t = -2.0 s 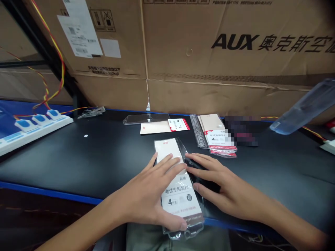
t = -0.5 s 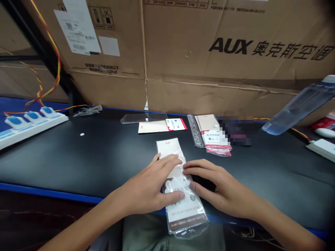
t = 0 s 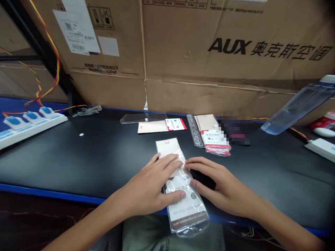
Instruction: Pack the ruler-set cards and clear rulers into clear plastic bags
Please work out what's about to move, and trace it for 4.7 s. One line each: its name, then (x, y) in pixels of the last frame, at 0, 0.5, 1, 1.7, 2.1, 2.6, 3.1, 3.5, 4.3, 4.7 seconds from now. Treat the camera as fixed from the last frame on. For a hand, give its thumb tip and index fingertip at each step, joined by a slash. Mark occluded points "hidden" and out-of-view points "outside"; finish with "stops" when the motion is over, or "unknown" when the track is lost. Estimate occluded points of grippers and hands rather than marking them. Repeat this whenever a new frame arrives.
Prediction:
ruler-set card packed in clear bag: (180, 187) (182, 188) (190, 201) (217, 212) (215, 138) (215, 128) (214, 130) (217, 130) stops
cream and red ruler-set card: (162, 125) (162, 125) (162, 125) (162, 125) (162, 125) (163, 124) (165, 124) (165, 151) (175, 162) (175, 164)
clear plastic bag with snap: (143, 118) (143, 118) (143, 118) (143, 118) (143, 118) (143, 118) (143, 118) (143, 118) (155, 131) (139, 164)
left hand: (184, 195)/(185, 166) (186, 196)/(189, 169) (193, 250)/(196, 184) (197, 204)/(210, 194) (183, 133)/(203, 122) (158, 130)/(158, 122) (164, 128)/(160, 128) (171, 146)/(167, 143) (152, 140)/(146, 140) (154, 158)/(159, 161)
right hand: (195, 183)/(185, 173) (195, 180)/(187, 173) (196, 181)/(189, 166) (208, 177)/(195, 176) (223, 133)/(218, 122) (225, 129)/(226, 122) (225, 131)/(226, 129) (206, 140)/(202, 136) (186, 167)/(176, 160) (185, 169)/(177, 160)

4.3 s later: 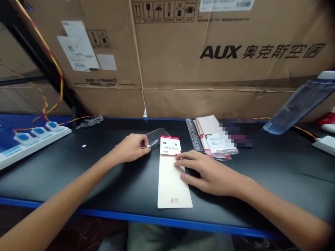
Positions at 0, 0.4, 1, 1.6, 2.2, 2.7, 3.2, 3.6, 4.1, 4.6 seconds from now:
cream and red ruler-set card: (173, 171) (173, 173) (169, 195) (189, 181) (180, 168) (180, 165) (182, 171) (183, 178) (183, 183) (183, 190)
clear plastic bag with snap: (153, 139) (137, 174) (132, 181) (138, 191) (163, 202) (165, 201) (168, 201) (165, 202) (163, 202) (158, 202)
left hand: (151, 148)/(145, 148) (152, 167)/(158, 170) (151, 174)/(154, 164) (153, 180)/(155, 166) (171, 187)/(173, 178) (171, 182)/(171, 183) (174, 181)/(176, 176) (166, 178)/(164, 159) (170, 182)/(166, 156) (170, 184)/(166, 160)
right hand: (184, 175)/(174, 168) (184, 177)/(175, 168) (193, 191)/(186, 184) (183, 173)/(193, 184) (177, 172)/(172, 165) (174, 166)/(174, 165) (178, 167)/(174, 171) (177, 178)/(173, 168) (178, 190)/(171, 166) (176, 186)/(173, 175)

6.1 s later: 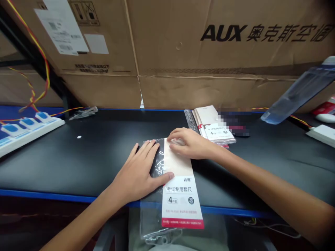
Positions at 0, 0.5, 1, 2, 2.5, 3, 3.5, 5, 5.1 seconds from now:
cream and red ruler-set card: (180, 180) (180, 177) (183, 184) (184, 175) (186, 172) (181, 172) (177, 158) (168, 155) (170, 155)
clear plastic bag with snap: (157, 192) (157, 192) (158, 199) (160, 186) (165, 179) (162, 179) (160, 170) (155, 166) (157, 166)
left hand: (171, 174)/(161, 145) (170, 171)/(156, 139) (172, 177)/(158, 142) (158, 136)/(157, 136) (168, 129)/(167, 131) (169, 128)/(169, 130) (160, 120)/(160, 120) stops
right hand: (174, 145)/(168, 144) (173, 133)/(172, 136) (173, 140)/(173, 143) (176, 134)/(174, 123) (180, 130)/(179, 123) (176, 137)/(172, 132) (183, 136)/(169, 122) (177, 145)/(171, 149) (175, 140)/(167, 141)

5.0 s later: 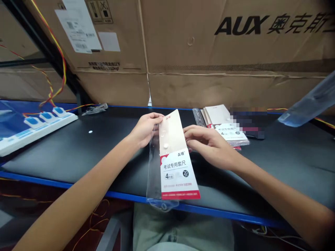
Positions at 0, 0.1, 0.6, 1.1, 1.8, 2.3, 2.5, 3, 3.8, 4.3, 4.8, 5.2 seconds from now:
cream and red ruler-set card: (176, 153) (178, 153) (180, 152) (179, 137) (178, 140) (176, 139) (174, 136) (178, 140) (212, 111) (223, 124) stops
clear plastic bag with snap: (162, 163) (165, 163) (166, 158) (181, 141) (181, 144) (178, 143) (178, 140) (178, 145) (210, 116) (223, 128) stops
clear stencil ruler: (198, 118) (198, 118) (198, 118) (198, 118) (198, 118) (198, 118) (198, 118) (198, 118) (203, 123) (205, 124) (197, 123) (189, 123)
left hand: (166, 119)/(165, 119) (167, 119)/(166, 118) (167, 113)/(167, 111) (176, 127)/(178, 120) (178, 129)/(181, 121) (179, 126)/(180, 118) (175, 124)/(176, 116) (180, 125)/(179, 117) (185, 124)/(184, 130) (206, 119)/(207, 122) (200, 122)/(199, 121) (194, 120)/(194, 119)
right hand: (186, 143)/(180, 147) (184, 138)/(176, 138) (183, 139)/(181, 126) (189, 127)/(188, 126) (189, 128)/(190, 129) (190, 128)/(189, 128) (190, 123)/(186, 125) (187, 131)/(185, 132) (219, 105)/(215, 109) (231, 116)/(233, 120) (230, 115)/(228, 114) (233, 115)/(233, 113)

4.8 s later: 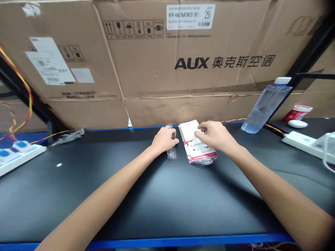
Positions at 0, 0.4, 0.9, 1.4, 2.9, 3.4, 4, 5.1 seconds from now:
cream and red ruler-set card: (197, 141) (197, 141) (195, 140) (195, 140) (195, 140) (195, 140) (196, 141) (130, 193)
clear plastic bag with snap: (198, 144) (198, 145) (197, 144) (197, 144) (197, 144) (197, 144) (197, 145) (134, 196)
clear stencil ruler: (171, 143) (164, 144) (163, 142) (163, 142) (163, 142) (163, 142) (163, 143) (156, 144)
left hand: (176, 140)/(174, 139) (169, 139)/(169, 138) (164, 188)/(169, 175) (155, 212)/(157, 176) (157, 190)/(160, 187) (156, 192)/(155, 170) (164, 147)/(160, 146) (125, 176)/(126, 160)
right hand: (198, 133)/(198, 131) (200, 132)/(201, 130) (189, 212)/(172, 206) (213, 227)/(201, 184) (196, 172)/(191, 178) (185, 188)/(179, 180) (197, 133)/(197, 130) (160, 169)/(153, 164)

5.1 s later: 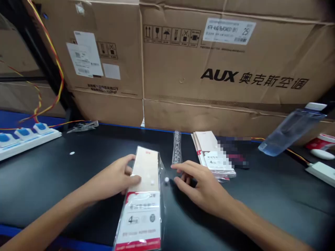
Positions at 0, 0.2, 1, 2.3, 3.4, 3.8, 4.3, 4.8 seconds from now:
cream and red ruler-set card: (143, 197) (132, 186) (145, 180) (143, 173) (144, 182) (145, 184) (147, 185) (147, 181)
clear plastic bag with snap: (146, 200) (131, 192) (145, 185) (142, 179) (145, 188) (146, 190) (148, 191) (147, 186)
clear stencil ruler: (177, 149) (178, 149) (178, 149) (182, 165) (160, 189) (161, 194) (158, 196) (155, 196)
left hand: (142, 177)/(141, 160) (139, 171)/(134, 160) (155, 165)/(156, 163) (154, 161)/(157, 167) (158, 170)/(162, 170) (160, 171)/(164, 169) stops
right hand: (179, 177)/(171, 170) (178, 172)/(172, 162) (187, 166)/(185, 155) (195, 165)/(197, 163) (168, 223)/(164, 203) (167, 223)/(161, 205) (160, 224)/(161, 199) (159, 220)/(158, 196)

